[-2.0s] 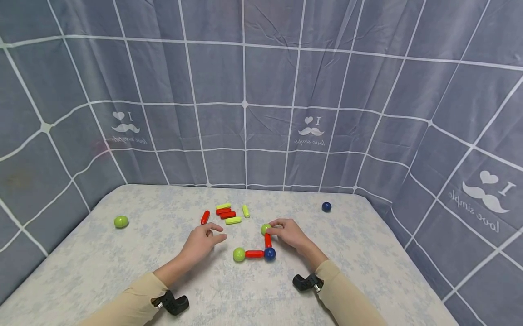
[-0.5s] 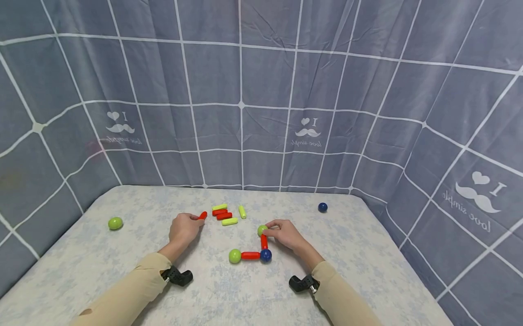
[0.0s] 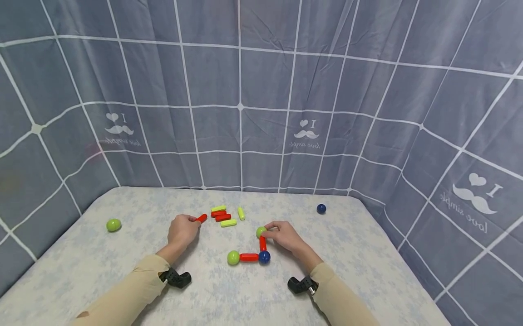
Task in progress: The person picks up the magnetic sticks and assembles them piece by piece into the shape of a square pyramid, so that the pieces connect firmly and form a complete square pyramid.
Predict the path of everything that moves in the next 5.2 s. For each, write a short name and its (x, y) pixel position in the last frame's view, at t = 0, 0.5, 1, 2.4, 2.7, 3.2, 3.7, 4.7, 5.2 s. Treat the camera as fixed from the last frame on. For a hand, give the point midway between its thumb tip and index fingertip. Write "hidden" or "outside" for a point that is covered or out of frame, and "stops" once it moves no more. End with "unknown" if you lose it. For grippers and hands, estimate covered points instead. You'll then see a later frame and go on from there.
red magnetic stick: (202, 219) (209, 219) (226, 227) (250, 232) stops
left hand: (196, 224) (202, 224) (218, 230) (242, 232) (235, 224) (212, 217) (181, 213) (125, 215) (109, 220)

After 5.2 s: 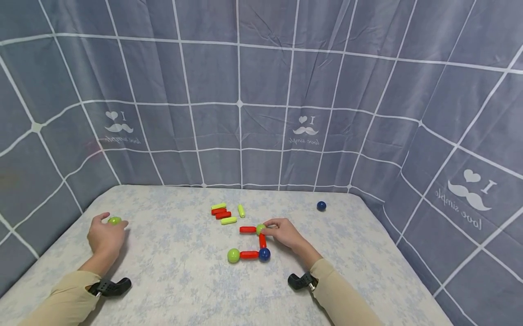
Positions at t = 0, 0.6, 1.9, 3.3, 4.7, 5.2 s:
green magnetic ball: (115, 221) (117, 222) (159, 217) (215, 227) (235, 229) (234, 230)
left hand: (110, 218) (109, 223) (155, 217) (212, 227) (232, 230) (228, 220)

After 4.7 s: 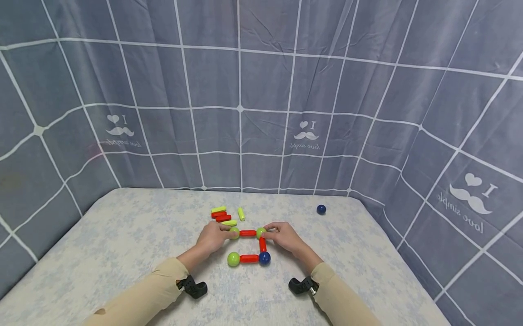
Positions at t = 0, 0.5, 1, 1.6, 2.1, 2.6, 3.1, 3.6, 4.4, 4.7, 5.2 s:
lime green magnetic stick: (230, 223) (230, 223) (231, 223) (229, 223) (227, 223) (223, 230) (223, 237) (226, 242) (233, 243) stops
left hand: (232, 233) (228, 223) (224, 223) (223, 230) (220, 231) (217, 237) (216, 244) (219, 247) (227, 251) (227, 250) (230, 258)

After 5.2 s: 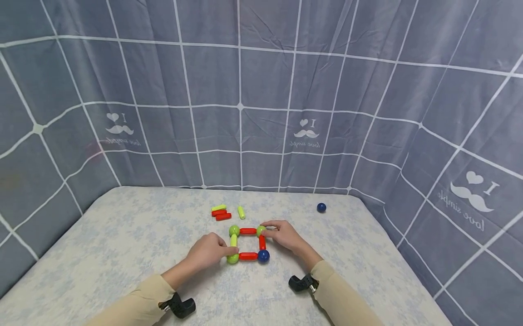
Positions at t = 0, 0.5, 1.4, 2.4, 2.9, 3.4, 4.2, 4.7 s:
left hand: (230, 256) (232, 253) (235, 216) (239, 218) (238, 216) (240, 217) (236, 219) (234, 220)

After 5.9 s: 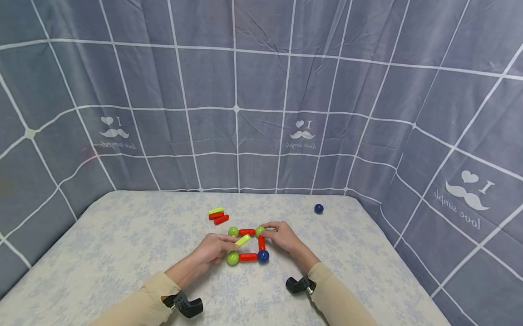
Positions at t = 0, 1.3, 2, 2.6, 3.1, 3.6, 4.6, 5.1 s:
red magnetic stick: (248, 232) (248, 232) (248, 232) (248, 232) (250, 230) (259, 235) (263, 240) (263, 242)
green magnetic ball: (234, 232) (234, 232) (234, 232) (234, 232) (239, 226) (252, 225) (261, 229) (261, 230)
lime green magnetic stick: (233, 243) (233, 243) hidden hidden (233, 235) (241, 230) (248, 231) (248, 231)
lime green magnetic stick: (243, 241) (236, 247) (233, 242) (232, 244) (227, 236) (231, 226) (238, 221) (237, 222)
magnetic stick and ball assembly: (263, 256) (263, 256) (263, 256) (263, 256) (252, 258) (240, 258) (236, 254) (234, 255)
left hand: (237, 244) (233, 250) (233, 249) (231, 253) (224, 244) (225, 233) (233, 227) (230, 224)
right hand: (256, 232) (255, 232) (256, 232) (255, 231) (258, 235) (263, 246) (259, 227) (257, 229)

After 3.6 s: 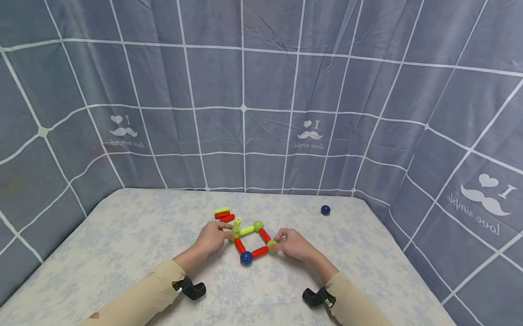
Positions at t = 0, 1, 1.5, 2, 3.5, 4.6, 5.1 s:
left hand: (231, 232) (239, 227) (236, 224) (229, 218) (224, 229) (226, 225) (225, 230)
right hand: (269, 247) (265, 227) (262, 229) stops

